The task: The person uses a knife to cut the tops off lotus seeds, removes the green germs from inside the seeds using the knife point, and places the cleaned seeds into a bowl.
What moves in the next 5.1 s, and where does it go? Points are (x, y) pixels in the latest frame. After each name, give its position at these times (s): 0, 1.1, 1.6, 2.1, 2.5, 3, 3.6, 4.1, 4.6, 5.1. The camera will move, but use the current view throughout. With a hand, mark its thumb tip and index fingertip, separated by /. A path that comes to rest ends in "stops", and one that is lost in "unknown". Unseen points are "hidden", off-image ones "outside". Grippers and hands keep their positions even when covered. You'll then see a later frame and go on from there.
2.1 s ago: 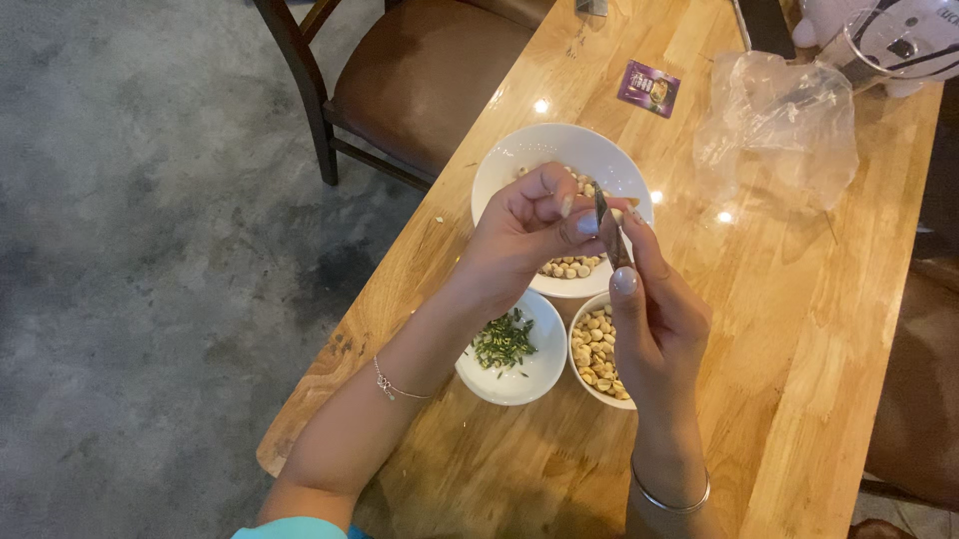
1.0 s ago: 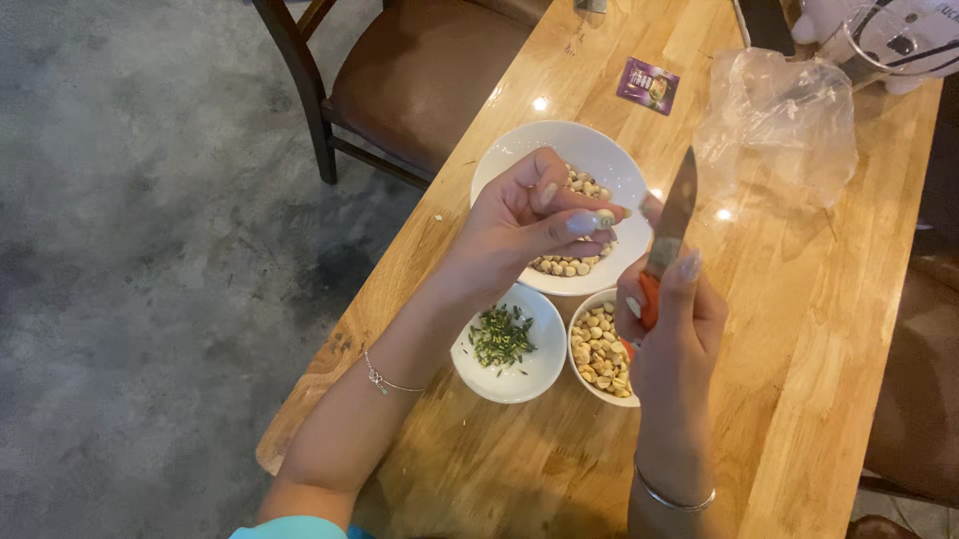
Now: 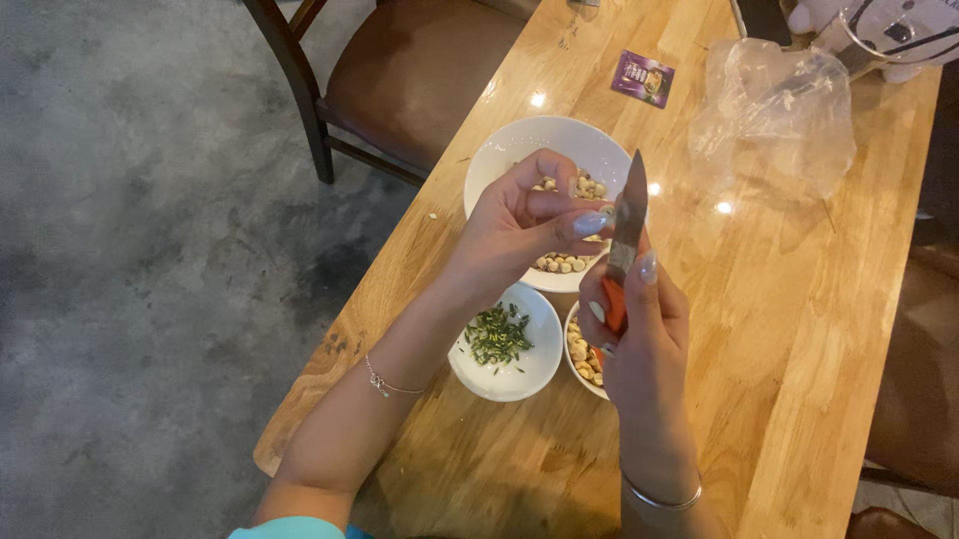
paring knife with orange handle: (620, 260) (625, 281) (638, 286) (637, 291) (624, 287) (700, 288) (721, 288) (716, 325) (659, 279) (625, 269)
pale lotus seed: (608, 214) (613, 246) (630, 254) (627, 263) (612, 258) (600, 228) (634, 248) (618, 233) (571, 207) (557, 200)
left hand: (588, 217)/(565, 200) (589, 240)/(540, 216) (607, 255)/(553, 223) (606, 264)/(543, 242) (605, 269)/(531, 242) (584, 224)/(548, 201) (617, 250)/(584, 221) (598, 243)/(579, 214) (558, 207)/(551, 177) (547, 196)/(538, 162)
right hand: (651, 257)/(613, 206) (650, 286)/(617, 222) (668, 300)/(627, 226) (666, 308)/(618, 239) (656, 302)/(608, 237) (734, 286)/(680, 241) (641, 264)/(660, 249) (680, 340)/(677, 308) (640, 286)/(634, 262) (609, 276)/(622, 227)

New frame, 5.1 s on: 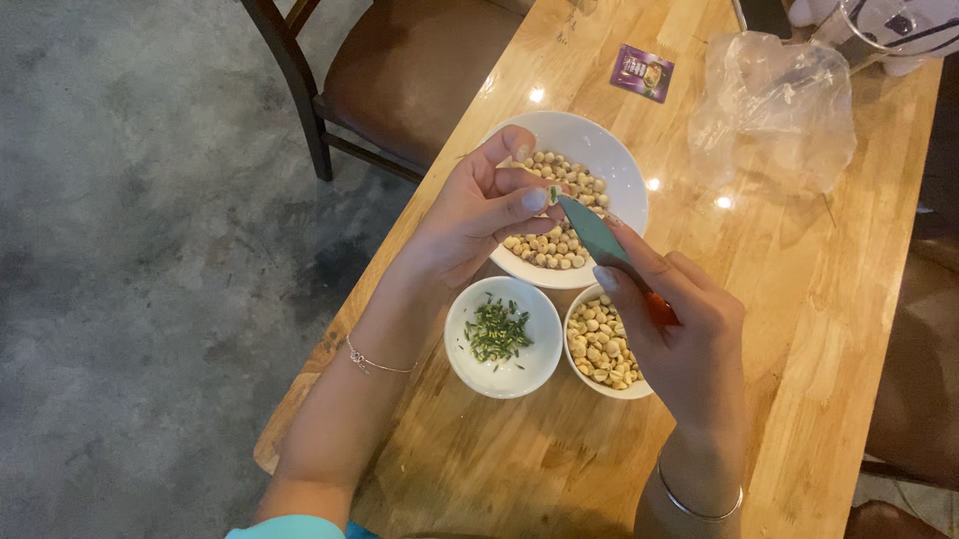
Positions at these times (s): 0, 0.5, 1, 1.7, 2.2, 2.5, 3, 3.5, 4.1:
paring knife with orange handle: (622, 265) (622, 274) (627, 272) (627, 294) (623, 333) (604, 338) (638, 326) (699, 274) (726, 248)
pale lotus seed: (551, 196) (555, 211) (558, 217) (549, 263) (552, 297) (557, 282) (558, 276) hidden hidden
left hand: (540, 192)/(531, 157) (542, 211)/(518, 176) (545, 212)/(518, 184) (546, 249)/(538, 215) (543, 297)/(551, 249) (548, 282)/(556, 237) (542, 274)/(545, 231) (575, 335)/(597, 302) (527, 208)/(534, 195)
right hand: (606, 273)/(618, 223) (604, 288)/(613, 234) (610, 288)/(618, 236) (625, 318)/(619, 267) (622, 343)/(597, 308) (620, 358)/(587, 322) (631, 343)/(610, 310) (685, 298)/(682, 267) (717, 255)/(705, 234)

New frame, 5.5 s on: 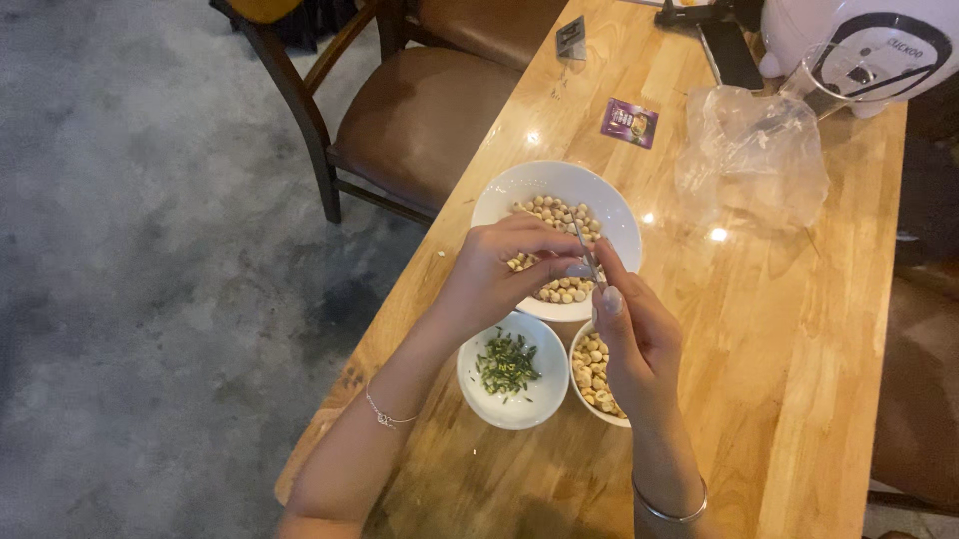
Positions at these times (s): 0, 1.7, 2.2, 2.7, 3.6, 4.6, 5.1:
paring knife with orange handle: (596, 273) (546, 367) (552, 353) (539, 345) (576, 324) (577, 323) (554, 339)
pale lotus seed: (598, 271) hidden (522, 314) (524, 320) (524, 323) (521, 309) (523, 310)
right hand: (608, 294)/(603, 251) (538, 386)/(540, 357) (557, 383)/(557, 323) (546, 372)/(543, 318) (589, 350)/(569, 312) (576, 334)/(567, 290) (576, 360)/(552, 316)

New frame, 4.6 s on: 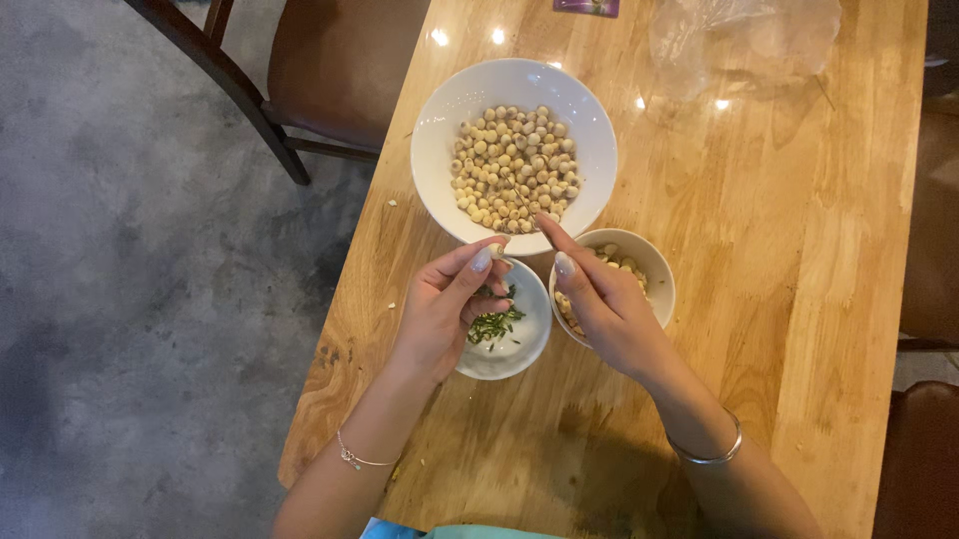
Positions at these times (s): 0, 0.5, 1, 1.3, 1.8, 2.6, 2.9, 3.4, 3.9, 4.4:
paring knife with orange handle: (560, 255) (533, 278) (523, 274) (523, 275) (524, 291) (525, 292) (522, 301) (518, 298) (546, 273) (522, 298)
pale lotus seed: (496, 250) (499, 250) (503, 262) (506, 265) (507, 271) stops
left hand: (482, 257)/(503, 241) (484, 259)/(505, 241) (492, 267)/(511, 260) (495, 274)/(504, 253) (494, 278)/(505, 257) (505, 291)/(506, 253) (505, 291)/(508, 277) (498, 284)/(513, 279) (505, 282)/(515, 263) (505, 290)/(510, 271)
right hand: (559, 268)/(545, 218) (558, 299)/(531, 252) (548, 307)/(519, 259) (549, 308)/(522, 259) (543, 320)/(520, 265) (538, 320)/(524, 264) (531, 331)/(520, 270) (531, 325)/(521, 272) (569, 312)/(548, 258) (538, 326)/(521, 266)

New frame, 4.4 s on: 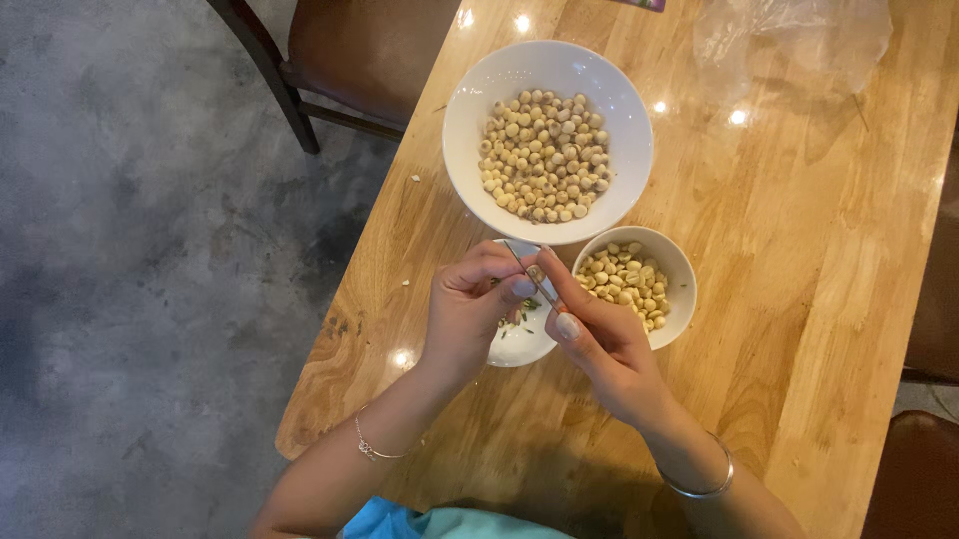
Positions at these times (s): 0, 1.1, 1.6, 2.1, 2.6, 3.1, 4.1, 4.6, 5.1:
paring knife with orange handle: (545, 293) (542, 279) (542, 281) (570, 275) (675, 307) (622, 296) (617, 304) (635, 289) (620, 307)
pale lotus seed: (533, 273) (532, 263) (531, 262) (531, 262) (523, 242) (522, 264) (540, 279) (536, 273) (542, 282)
left hand: (529, 284)/(535, 265) (520, 269)/(538, 264) (516, 264)/(539, 253) (515, 262)/(545, 254) (513, 250)/(534, 236) (513, 266)/(529, 254) (526, 271)/(545, 272) (524, 279)/(536, 266) (532, 285)/(546, 272)
right hand: (562, 323)/(545, 261) (564, 309)/(545, 258) (558, 307)/(546, 258) (599, 293)/(569, 251) (684, 318)/(650, 277) (635, 308)/(610, 257) (627, 321)/(598, 283) (644, 311)/(622, 265) (629, 321)/(608, 282)

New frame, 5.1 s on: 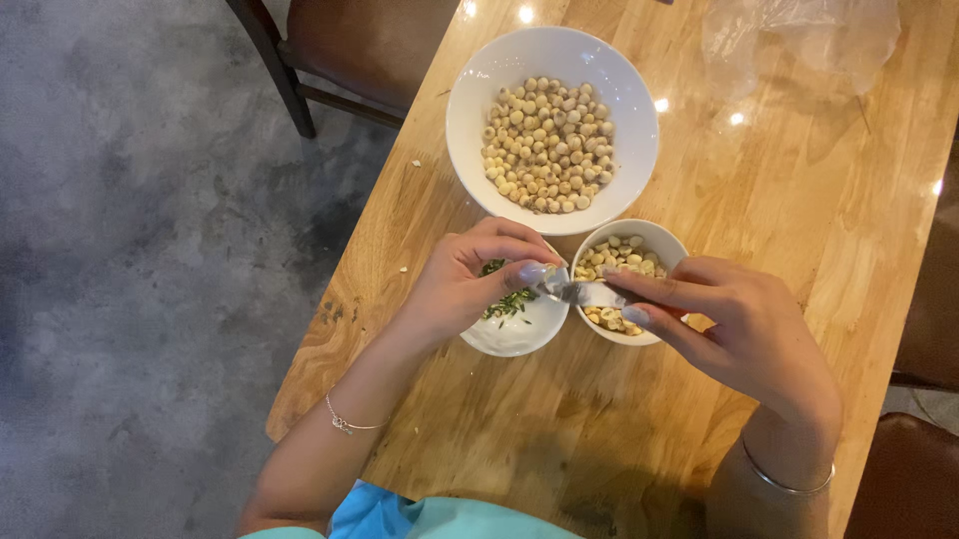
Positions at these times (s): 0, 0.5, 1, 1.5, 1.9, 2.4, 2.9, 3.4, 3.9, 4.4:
paring knife with orange handle: (626, 298) (629, 286) (636, 280) (690, 252) (706, 248) (707, 257) (699, 233) (761, 143) (724, 142) (640, 154)
pale lotus seed: hidden hidden hidden hidden hidden hidden hidden hidden (582, 98) (627, 121)
left hand: (538, 274)/(552, 261) (535, 265)/(552, 254) (530, 267)/(540, 243) (591, 313)/(610, 288) (521, 185)/(543, 161) (552, 191)/(559, 164) (580, 191)/(578, 186) (560, 140)/(587, 105) (578, 107)/(583, 62) (601, 127)/(588, 106)
right hand: (635, 312)/(615, 273) (638, 305)/(618, 264) (649, 297)/(631, 259) (697, 274)/(690, 226) (706, 268)/(699, 220) (712, 275)/(704, 228) (701, 255)/(694, 210) (767, 169)/(770, 126) (729, 178)/(728, 126) (649, 191)/(653, 119)

